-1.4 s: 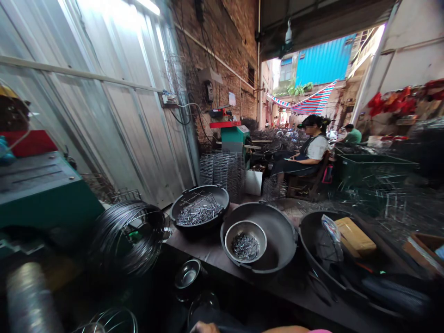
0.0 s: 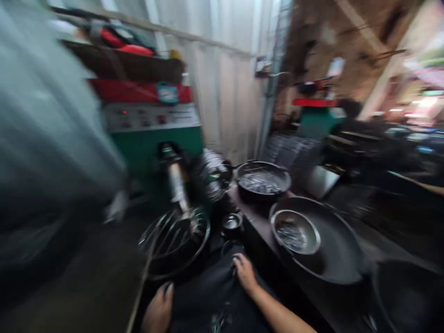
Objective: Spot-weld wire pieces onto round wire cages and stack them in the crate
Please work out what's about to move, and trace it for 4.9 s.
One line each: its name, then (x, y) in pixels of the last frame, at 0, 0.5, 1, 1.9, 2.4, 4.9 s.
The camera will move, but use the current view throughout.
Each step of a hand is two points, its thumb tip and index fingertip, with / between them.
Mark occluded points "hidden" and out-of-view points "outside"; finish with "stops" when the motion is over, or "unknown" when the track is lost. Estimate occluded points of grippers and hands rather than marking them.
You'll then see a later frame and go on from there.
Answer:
round wire cage: hidden (176, 236) (174, 235) (170, 234) (167, 235) hidden

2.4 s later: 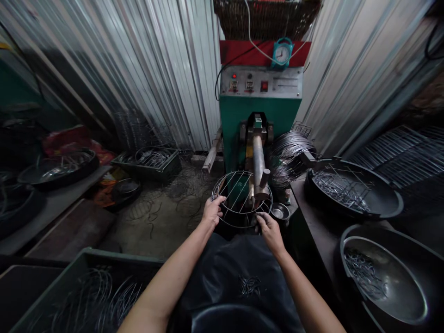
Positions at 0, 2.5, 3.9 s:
right hand: (257, 215)/(254, 216) (279, 240)/(273, 236) (257, 217)/(254, 216)

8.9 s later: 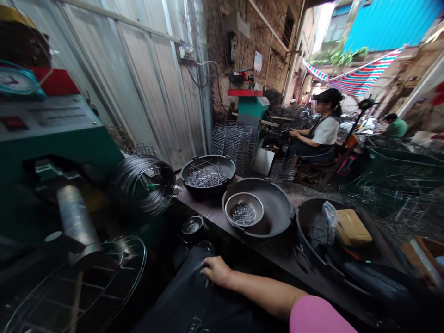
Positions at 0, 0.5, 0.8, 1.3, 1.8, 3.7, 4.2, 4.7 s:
round wire cage: hidden (90, 281) (66, 293) (76, 283) (79, 278) (89, 278) (100, 276) (93, 279)
right hand: (203, 277)/(199, 275) (161, 252)/(160, 252) (118, 272)/(123, 270) (121, 276)/(125, 275) (116, 274)/(125, 272) (132, 259)/(135, 256) (191, 259)/(190, 256) (185, 262)/(189, 259)

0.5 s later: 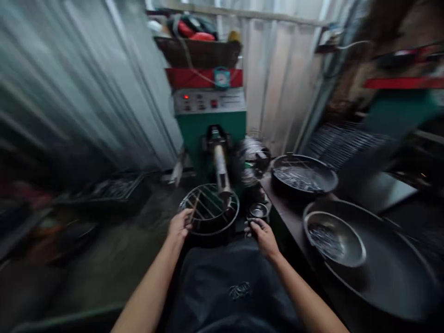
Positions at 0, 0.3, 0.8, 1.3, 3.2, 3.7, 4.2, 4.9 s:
right hand: (249, 223)/(247, 222) (226, 217)/(226, 217) (225, 220)/(225, 221) (224, 217)/(225, 219) (233, 214)/(233, 213) (259, 244)/(258, 240) (254, 243)/(257, 243) (250, 240)/(253, 240)

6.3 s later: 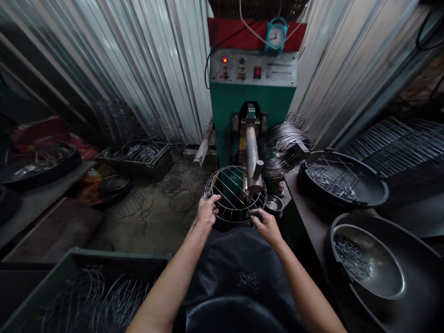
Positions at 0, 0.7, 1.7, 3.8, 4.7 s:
round wire cage: (235, 193) (236, 194) (234, 196) (240, 195) (252, 197)
left hand: (220, 196)/(212, 195) (220, 196)/(213, 196) (220, 195)/(213, 199) (219, 190)/(211, 186) (245, 209)/(248, 196)
right hand: (251, 216)/(248, 215) (251, 214)/(249, 213) (262, 216)/(259, 209) (260, 227)/(262, 213) (275, 234)/(273, 230)

